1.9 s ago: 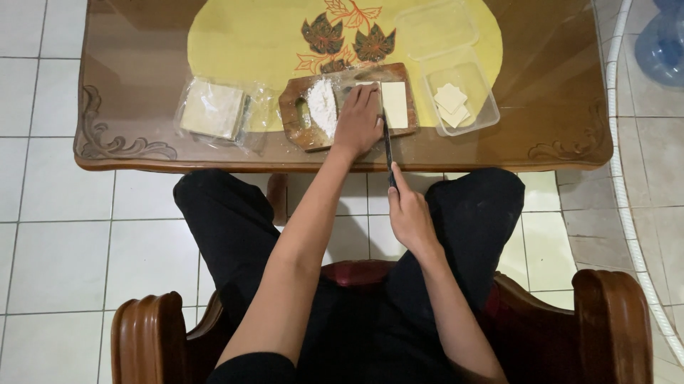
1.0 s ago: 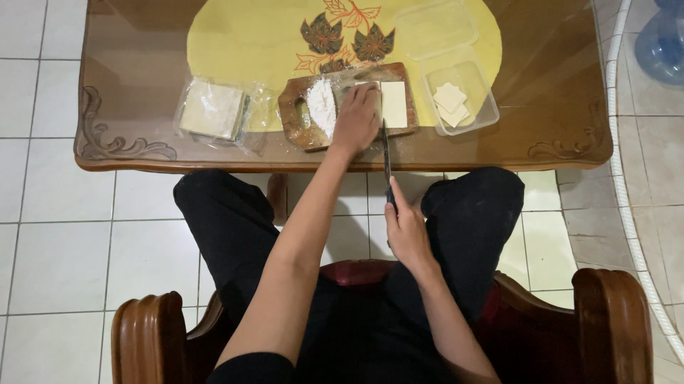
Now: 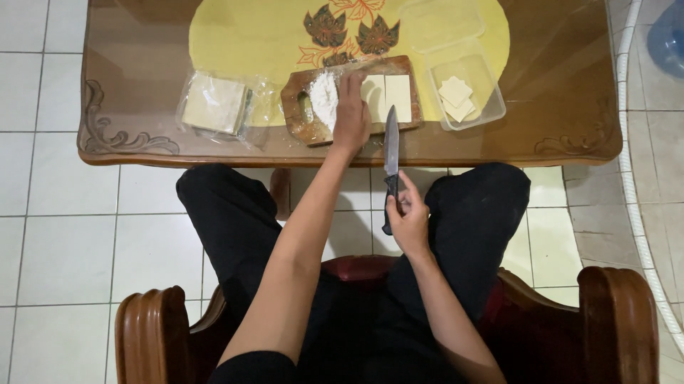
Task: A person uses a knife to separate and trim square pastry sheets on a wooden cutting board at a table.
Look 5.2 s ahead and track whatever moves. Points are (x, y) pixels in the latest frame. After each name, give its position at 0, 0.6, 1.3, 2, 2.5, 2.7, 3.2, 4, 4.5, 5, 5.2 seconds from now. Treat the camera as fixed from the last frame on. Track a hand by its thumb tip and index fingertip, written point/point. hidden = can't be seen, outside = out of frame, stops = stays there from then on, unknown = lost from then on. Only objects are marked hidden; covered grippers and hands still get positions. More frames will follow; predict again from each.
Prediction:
black-handled kitchen knife: (391, 171) (406, 160) (399, 162) (401, 163) (427, 159) (425, 156) (421, 158) (408, 158) (400, 154) stops
pale yellow pastry sheet piece: (373, 99) (373, 100) (372, 101) (364, 107) (398, 96) (389, 91) (398, 99) (393, 113) (382, 113) stops
pale yellow pastry sheet piece: (399, 98) (399, 98) (399, 98) (399, 98) (399, 98) (399, 98) (402, 101) (399, 113) (388, 114) stops
left hand: (355, 99)/(368, 76) (368, 99)/(373, 79) (357, 93)/(378, 66) (359, 106)/(373, 84) (385, 79)/(411, 68) (375, 72)/(395, 66) (400, 93)/(406, 70) (373, 116)/(379, 80) (376, 129)/(366, 96) (378, 124)/(371, 102) (378, 124)/(371, 103)
right hand: (394, 200)/(403, 173) (404, 192)/(417, 168) (402, 189)/(407, 171) (405, 190)/(410, 172) (426, 189)/(431, 178) (423, 188)/(427, 178) (420, 189)/(423, 179) (411, 184)/(413, 174) (403, 183)/(409, 166) (396, 186)/(406, 166) (397, 186)/(406, 166)

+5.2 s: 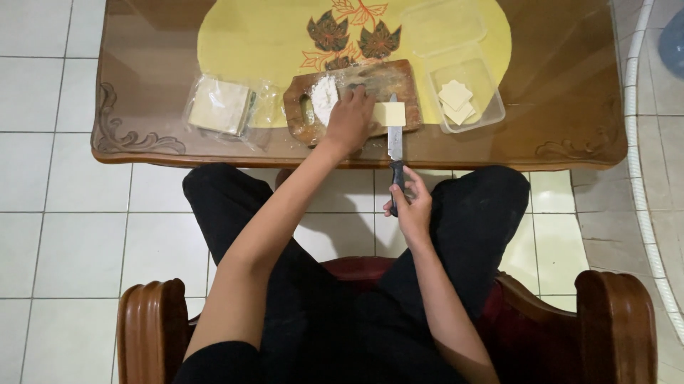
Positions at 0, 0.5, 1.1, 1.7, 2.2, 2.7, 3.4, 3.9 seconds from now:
black-handled kitchen knife: (395, 156) (420, 152) (398, 152) (392, 156) (401, 153) (388, 139) stops
left hand: (377, 126)/(370, 104) (377, 126)/(371, 105) (378, 125)/(372, 103) (376, 125)/(373, 106) (372, 142)/(371, 114) (369, 139)/(376, 120) stops
right hand: (395, 187)/(404, 167) (419, 185)/(430, 166) (397, 188)/(411, 164) (389, 188)/(391, 176) (399, 167)/(390, 165) (389, 162)/(378, 166) (383, 163)/(376, 167) (383, 162)/(377, 166)

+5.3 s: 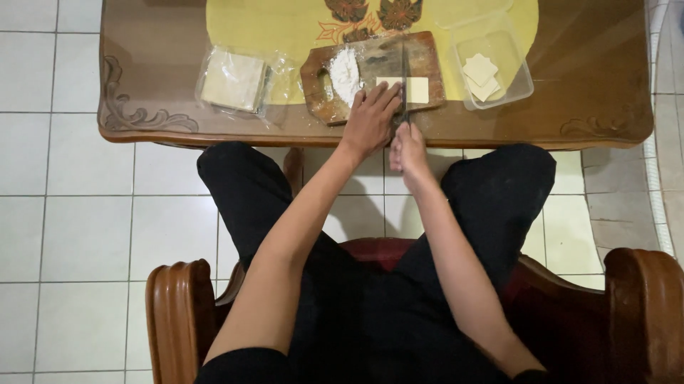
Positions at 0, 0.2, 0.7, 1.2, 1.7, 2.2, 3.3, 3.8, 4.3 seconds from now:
black-handled kitchen knife: (405, 107) (405, 94) (405, 107) (409, 130) (436, 145) (433, 143) (433, 142) (433, 143) (438, 138)
pale yellow pastry sheet piece: (398, 89) (398, 89) (398, 89) (398, 89) (395, 92) (423, 86) (420, 93) (419, 95) (417, 85)
left hand: (391, 110)/(399, 100) (393, 113)/(401, 100) (390, 115)/(401, 99) (390, 111)/(396, 99) (378, 96)/(393, 75) (413, 81)/(418, 70) (413, 111)/(409, 84) (412, 112)/(409, 86) (403, 98)/(415, 81)
right hand: (405, 125)/(399, 135) (404, 110)/(398, 119) (404, 125)/(397, 135) (408, 150)/(401, 159) (432, 164)/(426, 174) (430, 159)/(421, 169) stops

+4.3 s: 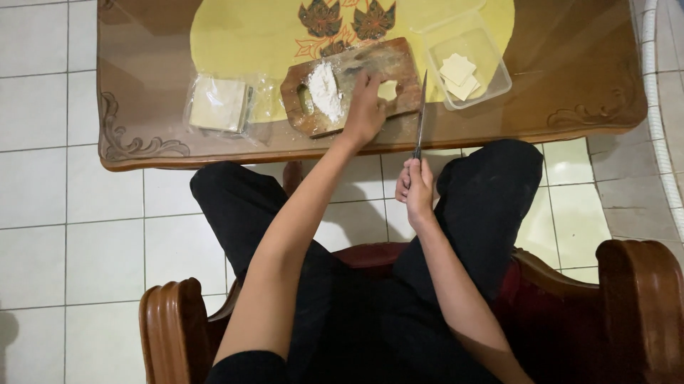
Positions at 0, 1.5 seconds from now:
black-handled kitchen knife: (420, 139) (405, 141)

